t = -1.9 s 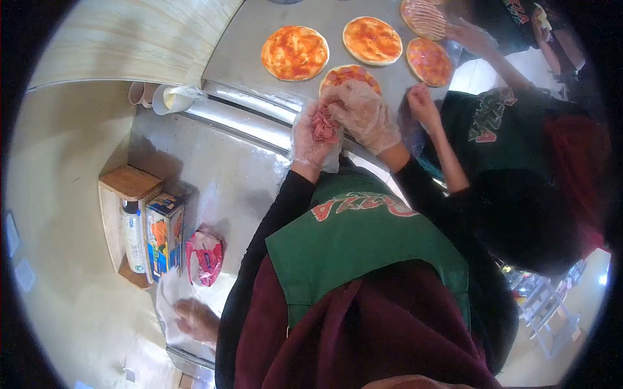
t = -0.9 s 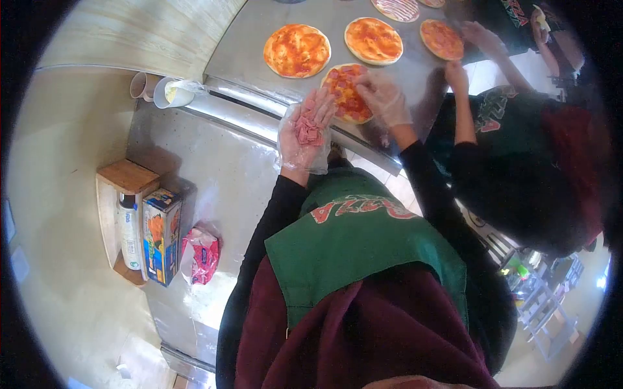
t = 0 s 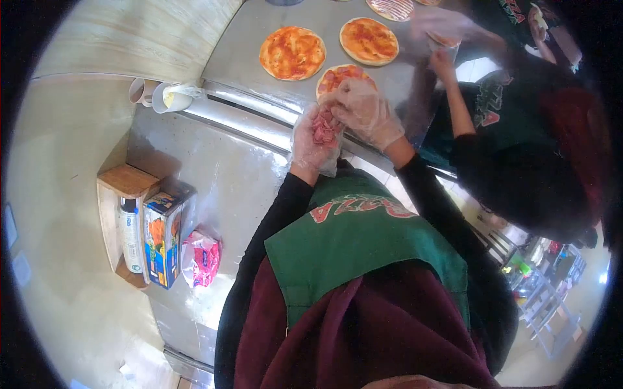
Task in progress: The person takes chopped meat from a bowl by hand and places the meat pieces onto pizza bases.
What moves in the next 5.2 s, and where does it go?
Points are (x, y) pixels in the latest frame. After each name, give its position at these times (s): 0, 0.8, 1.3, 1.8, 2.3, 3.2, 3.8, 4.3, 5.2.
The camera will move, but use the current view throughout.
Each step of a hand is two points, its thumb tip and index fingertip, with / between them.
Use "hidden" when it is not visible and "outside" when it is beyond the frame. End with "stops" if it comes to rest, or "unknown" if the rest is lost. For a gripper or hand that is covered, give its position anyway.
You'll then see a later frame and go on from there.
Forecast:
handful of chopped pink meat: (324, 126) (317, 128) (319, 127) (319, 127) (318, 129) (318, 130) (317, 130) (317, 132) (310, 133)
right hand: (338, 108)/(333, 100) (337, 98)/(333, 96) (336, 100)/(335, 95) (334, 100)/(335, 97) (329, 100)/(334, 99) (336, 99)/(337, 101) (335, 101)/(338, 99) (340, 96)/(339, 94) (360, 78)/(364, 76)

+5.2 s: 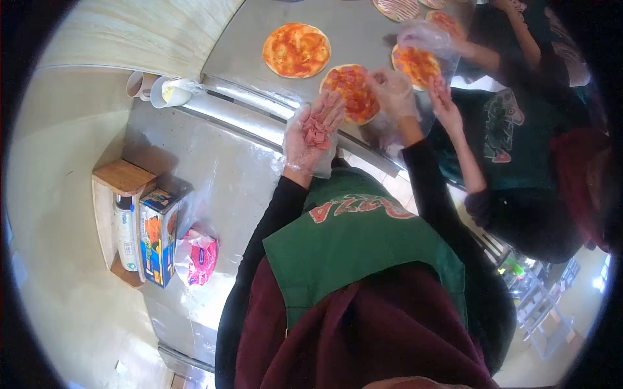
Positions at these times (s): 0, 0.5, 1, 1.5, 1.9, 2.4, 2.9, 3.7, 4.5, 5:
handful of chopped pink meat: (315, 133) (326, 138) (326, 147) (306, 145) (307, 141) (304, 127) (271, 138) (265, 151) (273, 131) (286, 96)
left hand: (306, 105)/(329, 92) (321, 110)/(344, 104) (325, 121)/(347, 114) (298, 118)/(321, 104) (299, 115)/(319, 99) (293, 107)/(304, 83) (254, 122)/(262, 96) (246, 134)/(258, 110) (257, 114)/(269, 90) (261, 82)/(276, 59)
right hand: (368, 79)/(372, 76) (348, 115)/(350, 108) (363, 107)/(365, 106) (367, 97)/(367, 91) (374, 91)/(369, 88) (322, 132)/(319, 118) (308, 130)/(302, 120) (379, 111)/(375, 101) (280, 148)/(285, 129) (302, 101)/(295, 91)

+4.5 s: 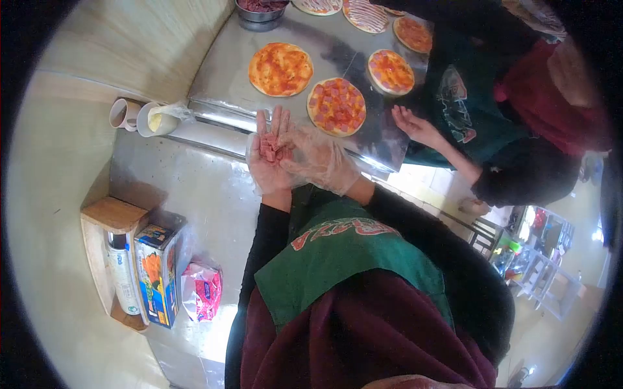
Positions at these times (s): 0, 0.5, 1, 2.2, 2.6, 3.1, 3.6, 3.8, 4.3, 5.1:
handful of chopped pink meat: (272, 149) (281, 113) (262, 98) hidden hidden hidden hidden hidden hidden hidden
handful of chopped pink meat: hidden hidden hidden hidden outside (252, 46) (251, 87) (257, 86) (260, 92) (249, 106)
left hand: (254, 133)/(262, 109) (257, 101)/(267, 77) (240, 89)/(249, 69) (198, 52)/(213, 39) (219, 92)/(234, 85) (221, 53)/(238, 37) (233, 79)/(247, 72) (245, 82)/(255, 81) (251, 87)/(258, 90) (239, 98)/(247, 98)
right hand: (286, 163)/(286, 144) (299, 116)/(291, 107) (283, 81)/(283, 78) outside outside (261, 40)/(253, 39) (280, 83)/(274, 79) (288, 91)/(281, 87) (322, 103)/(316, 100) (330, 66)/(325, 65)

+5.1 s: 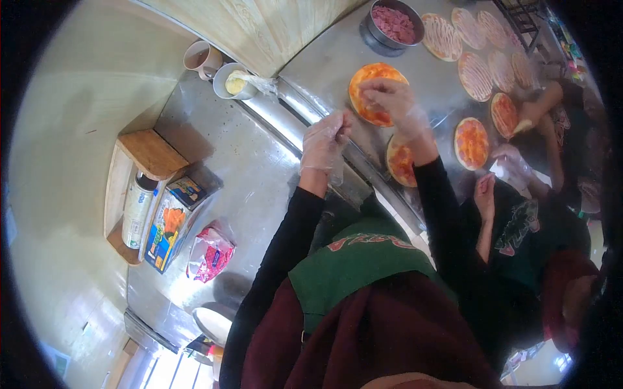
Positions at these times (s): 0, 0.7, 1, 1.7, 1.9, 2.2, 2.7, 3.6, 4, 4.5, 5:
handful of chopped pink meat: (345, 126) (347, 120) (353, 109) (357, 98) (363, 105) (365, 114) (367, 121) (356, 118) (355, 116) (353, 111) (356, 115)
left hand: (339, 114)/(346, 115) (338, 105)/(349, 106) (325, 97)/(354, 91) (351, 94)/(358, 80) (354, 96)/(360, 84) (361, 105)/(362, 99) (361, 108)/(363, 106) (348, 101)/(354, 103) (346, 101)/(355, 101) (340, 98)/(351, 95) (334, 100)/(360, 99)
right hand: (428, 116)/(424, 113) (393, 96)/(391, 93) (405, 65)/(402, 62) (386, 121)/(383, 119) (391, 125)/(387, 123) (394, 130)/(391, 130) (483, 189)/(482, 188) (408, 76)/(402, 72) (410, 82)/(404, 76) (434, 111)/(427, 101) (483, 185)/(479, 173)

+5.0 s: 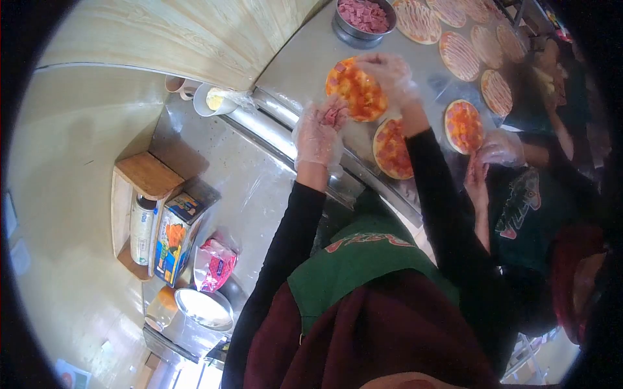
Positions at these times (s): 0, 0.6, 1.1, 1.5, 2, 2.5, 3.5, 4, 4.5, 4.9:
handful of chopped pink meat: (333, 114) (331, 112) (333, 99) (334, 100) (333, 99) (334, 96) (348, 104) (356, 103) (363, 102) (357, 105)
left hand: (309, 103)/(335, 97) (305, 103)/(331, 95) (301, 96)/(330, 82) (310, 95)/(334, 80) (307, 99)/(330, 86) (309, 97)/(333, 84) (348, 97)/(344, 86) (359, 104)/(351, 92) (363, 105)/(359, 95) (355, 103)/(351, 94)
right hand: (481, 168)/(476, 156) (411, 74)/(403, 64) (423, 110)/(416, 98) (427, 126)/(420, 113) (457, 120)/(449, 109) (474, 142)/(469, 131) (472, 157)/(473, 148) (488, 160)/(492, 155) (484, 159)/(487, 153) (483, 160)/(485, 156)

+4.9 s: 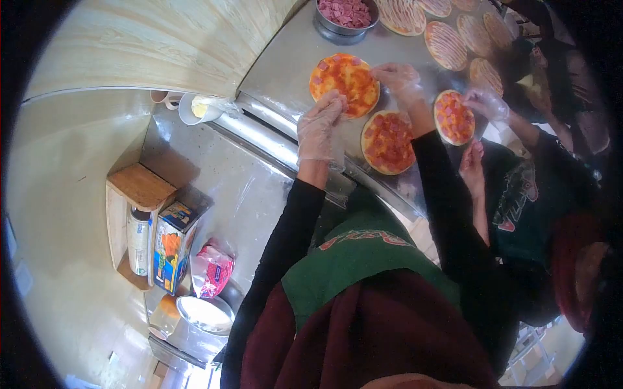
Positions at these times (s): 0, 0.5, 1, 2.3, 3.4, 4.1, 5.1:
handful of chopped pink meat: (342, 104) (339, 101) (341, 105) (351, 117) (343, 116) (342, 128) (306, 132)
left hand: (339, 102)/(335, 93) (338, 101)/(331, 90) (338, 100)/(333, 91) (347, 113)/(345, 104) (336, 111)/(333, 103) (345, 128)/(340, 119) (277, 124)/(303, 108)
right hand: (475, 152)/(478, 148) (477, 148)/(478, 139) (479, 156)/(481, 148) (479, 154)/(481, 142) (472, 146)/(474, 135) (473, 152)/(478, 146) (477, 151)/(478, 142)

